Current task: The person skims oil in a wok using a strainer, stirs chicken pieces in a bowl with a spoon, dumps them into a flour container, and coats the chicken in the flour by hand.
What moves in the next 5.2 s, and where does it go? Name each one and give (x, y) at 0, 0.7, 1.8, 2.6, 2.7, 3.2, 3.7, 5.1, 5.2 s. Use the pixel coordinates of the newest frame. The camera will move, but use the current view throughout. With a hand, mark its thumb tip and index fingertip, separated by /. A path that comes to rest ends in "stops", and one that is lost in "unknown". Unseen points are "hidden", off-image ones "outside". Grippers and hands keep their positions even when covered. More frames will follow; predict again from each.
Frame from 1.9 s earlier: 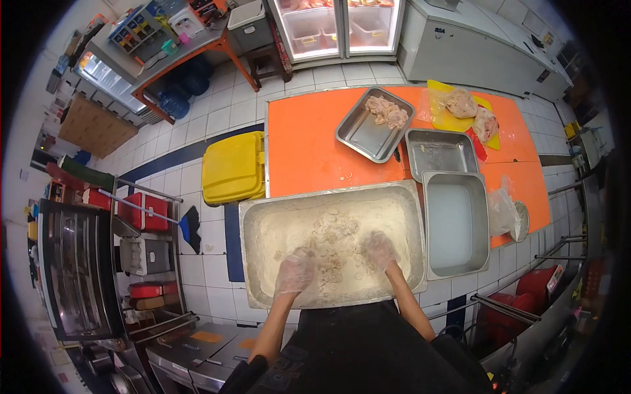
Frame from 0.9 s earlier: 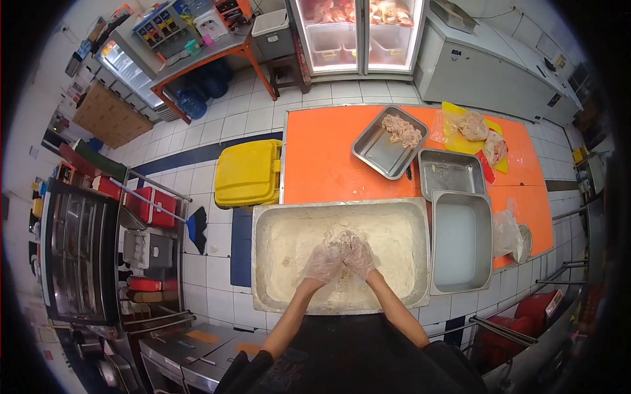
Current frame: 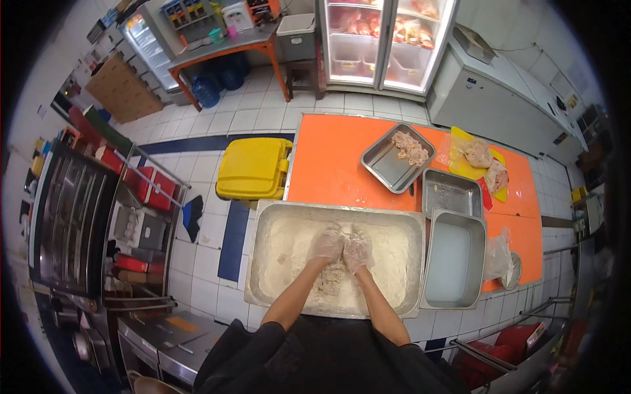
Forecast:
flour-coated chicken pieces: (336, 264) (329, 275) (332, 283) (329, 274) (327, 274) (332, 272) (332, 271) (342, 260) (336, 258)
left hand: (338, 239)/(335, 239) (313, 261)/(313, 260) (324, 277)/(325, 264) (315, 273)/(315, 266) (326, 271)/(324, 263) (323, 263)/(326, 257) (316, 251)/(315, 248) (323, 250)/(324, 247) (317, 240)/(315, 240)
right hand: (347, 245)/(350, 234) (366, 263)/(353, 255) (346, 276)/(344, 267) (350, 268)/(349, 257) (342, 269)/(342, 258) (341, 264)/(336, 253) (345, 257)/(342, 247) (356, 255)/(353, 246) (352, 250)/(354, 243)

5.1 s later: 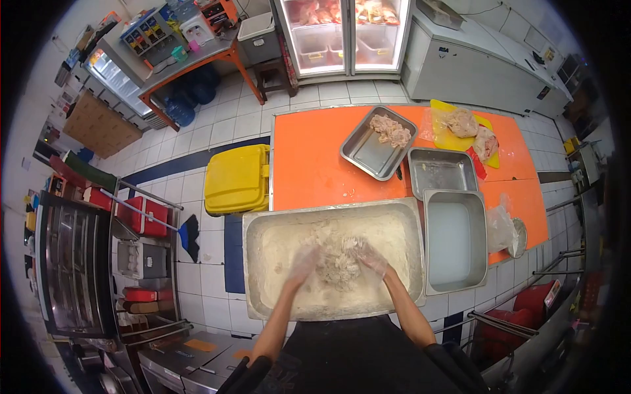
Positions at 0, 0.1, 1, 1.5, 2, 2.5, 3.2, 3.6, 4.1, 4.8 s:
flour-coated chicken pieces: (338, 260) (331, 258) (332, 258) (332, 260) (336, 252) (335, 261) (326, 259) (326, 250) (329, 249) (332, 263)
left hand: (317, 253)/(318, 249) (309, 244)/(308, 244) (316, 244)/(314, 243) (317, 268)/(312, 265) (321, 257)/(319, 251) (318, 255)/(318, 250) (312, 262)/(311, 258) (319, 257)/(319, 250) (330, 259)/(328, 255) (325, 236)/(321, 234)
right hand: (351, 253)/(347, 243) (346, 248)/(348, 239) (343, 244)/(353, 231) (341, 268)/(346, 252) (346, 262)/(354, 245) (348, 251)/(357, 238) (333, 264)/(335, 252) (325, 255)/(326, 244) (333, 247)/(340, 235) (341, 240)/(345, 231)

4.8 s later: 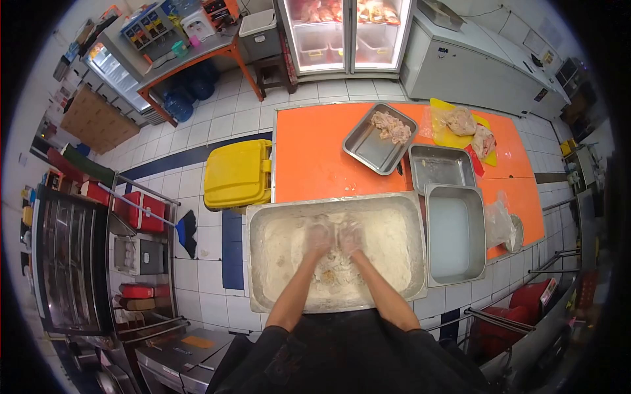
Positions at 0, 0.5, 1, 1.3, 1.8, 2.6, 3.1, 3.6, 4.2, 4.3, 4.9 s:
left hand: (328, 229)/(323, 227) (331, 262)/(331, 256) (325, 264)/(321, 258) (306, 254)/(300, 257) (320, 268)/(318, 265) (316, 228)/(312, 234) (329, 259)/(326, 259) (322, 267)/(318, 264) (344, 238)/(341, 235) (351, 236)/(348, 235) (342, 255)/(340, 257)
right hand: (343, 233)/(347, 225) (343, 261)/(342, 255) (333, 257)/(330, 246) (343, 263)/(343, 248) (335, 264)/(335, 254) (335, 235)/(343, 220) (334, 268)/(341, 252) (340, 267)/(348, 252) (332, 240)/(332, 232) (339, 248)/(340, 237) (335, 265)/(333, 258)

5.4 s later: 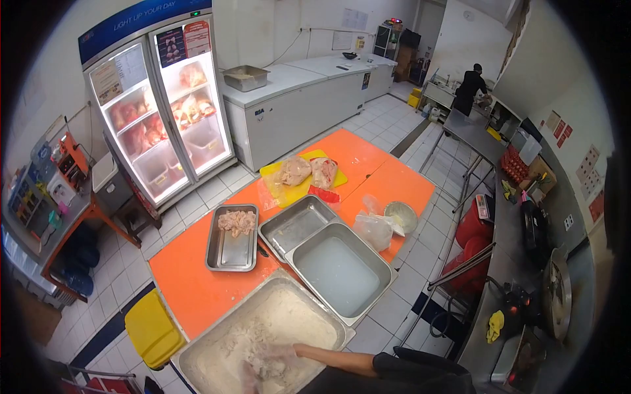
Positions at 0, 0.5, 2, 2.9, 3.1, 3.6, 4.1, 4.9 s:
flour-coated chicken pieces: (263, 359) (257, 352) (258, 349) (263, 352) (261, 349) (255, 348) (259, 351) (254, 348)
left hand: (251, 364)/(255, 367) (237, 358)/(235, 353) (232, 350)/(233, 348) (228, 345)/(229, 344) (235, 341)/(235, 338) (244, 356)/(245, 353) (241, 346)/(241, 348) (254, 353)/(256, 356)
right hand: (269, 362)/(255, 354) (264, 343)/(260, 335) (262, 344)/(259, 325) (252, 334)/(257, 318) (249, 333)/(252, 316) (265, 353)/(258, 340) (261, 350)/(257, 336) (261, 350)/(256, 342)

